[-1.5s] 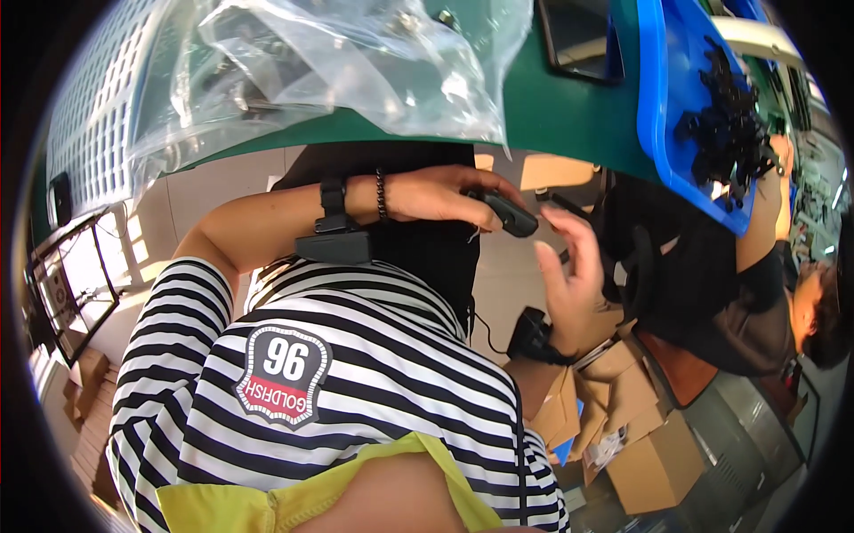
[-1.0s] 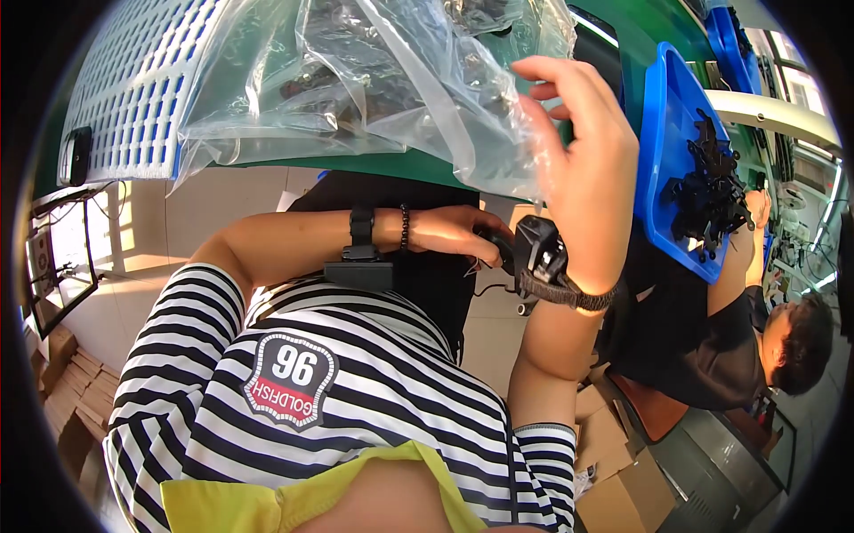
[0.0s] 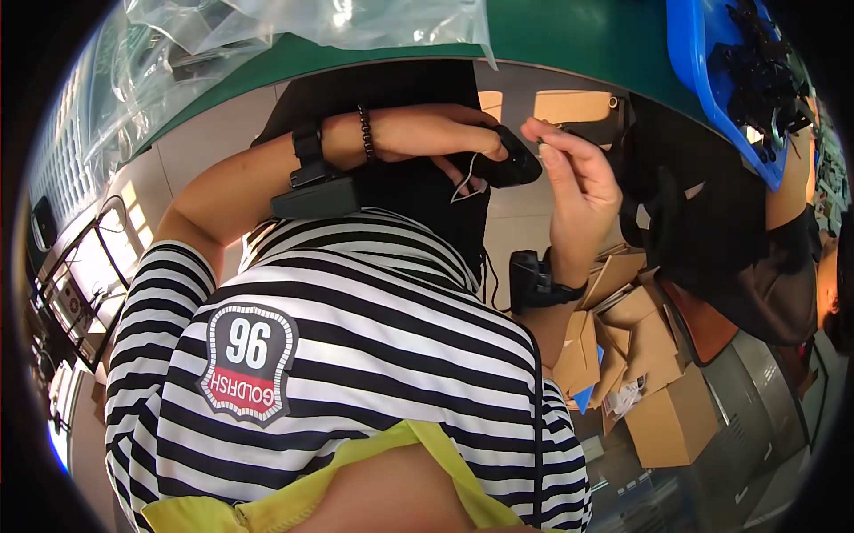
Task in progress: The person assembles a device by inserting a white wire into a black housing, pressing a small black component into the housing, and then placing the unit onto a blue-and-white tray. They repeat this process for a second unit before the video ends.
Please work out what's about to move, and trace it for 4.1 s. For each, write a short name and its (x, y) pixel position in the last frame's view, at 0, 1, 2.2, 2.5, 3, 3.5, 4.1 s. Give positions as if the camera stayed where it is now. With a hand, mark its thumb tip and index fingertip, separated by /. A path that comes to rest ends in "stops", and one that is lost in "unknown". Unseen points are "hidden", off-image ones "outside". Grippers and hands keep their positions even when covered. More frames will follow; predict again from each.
black plastic housing with white wire: (508, 159) (487, 165) (490, 174) (481, 175) (476, 161) (457, 159) (458, 172)
small black component: (539, 140) hidden (510, 176) (500, 186) hidden hidden hidden
left hand: (506, 152)/(505, 157) (506, 150)/(500, 142) (506, 168)/(502, 155) (500, 173)/(487, 163) (478, 169)/(481, 159) (457, 164)/(465, 159) (463, 184)/(475, 165)
right hand: (546, 147)/(545, 133) (513, 168)/(511, 147) (513, 185)/(522, 174) (498, 195)/(511, 184) (483, 195)/(508, 186) (461, 198)/(490, 196) (477, 218)/(484, 196)

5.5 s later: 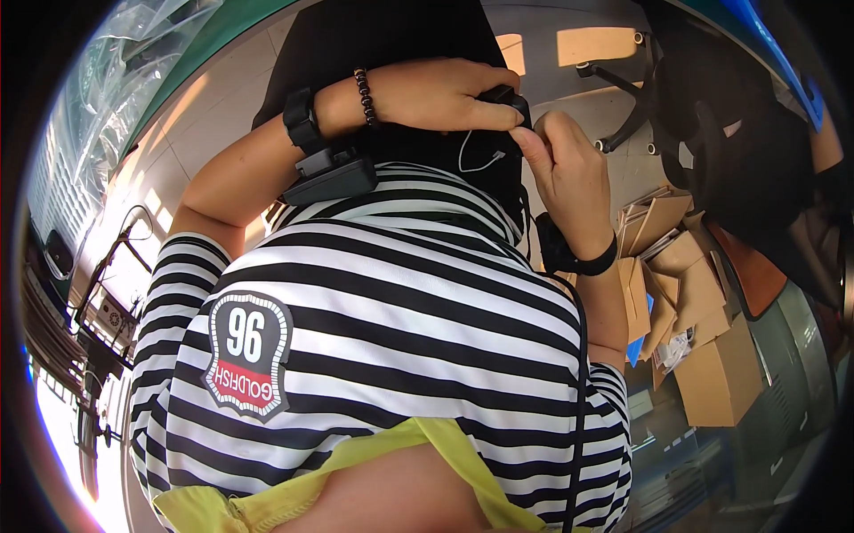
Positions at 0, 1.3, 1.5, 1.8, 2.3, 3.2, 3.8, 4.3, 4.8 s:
black plastic housing with white wire: (504, 115) (507, 115) (506, 115) (508, 116) (511, 116) (508, 112) (502, 94) (508, 97) (512, 97)
small black component: hidden (526, 138) (524, 139) (523, 139) (528, 138) (527, 125) (521, 85) hidden hidden
left hand: (516, 122)/(504, 101) (521, 124)/(512, 103) (522, 120)/(511, 105) (523, 121)/(512, 104) (524, 123)/(513, 101) (522, 117)/(513, 96) (506, 116)/(522, 64) (513, 122)/(520, 73) (519, 120)/(519, 72)
right hand: (514, 132)/(540, 136) (516, 147)/(542, 135) (522, 151)/(540, 138) (518, 146)/(543, 140) (525, 143)/(546, 135) (523, 134)/(538, 112) (528, 94)/(540, 73) (526, 116)/(535, 87) (529, 114)/(540, 89)

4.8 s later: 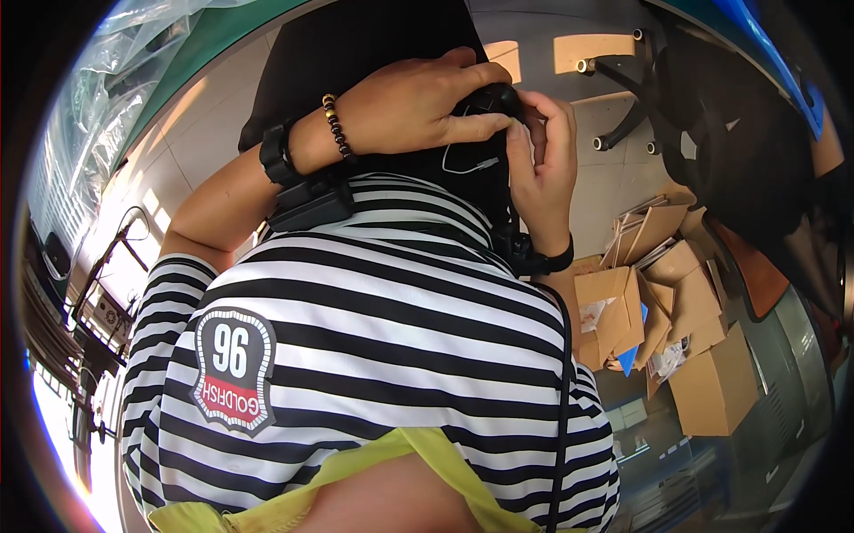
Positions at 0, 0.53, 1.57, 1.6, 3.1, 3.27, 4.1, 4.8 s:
black plastic housing with white wire: (492, 107) (497, 111) (501, 112) (501, 113) stops

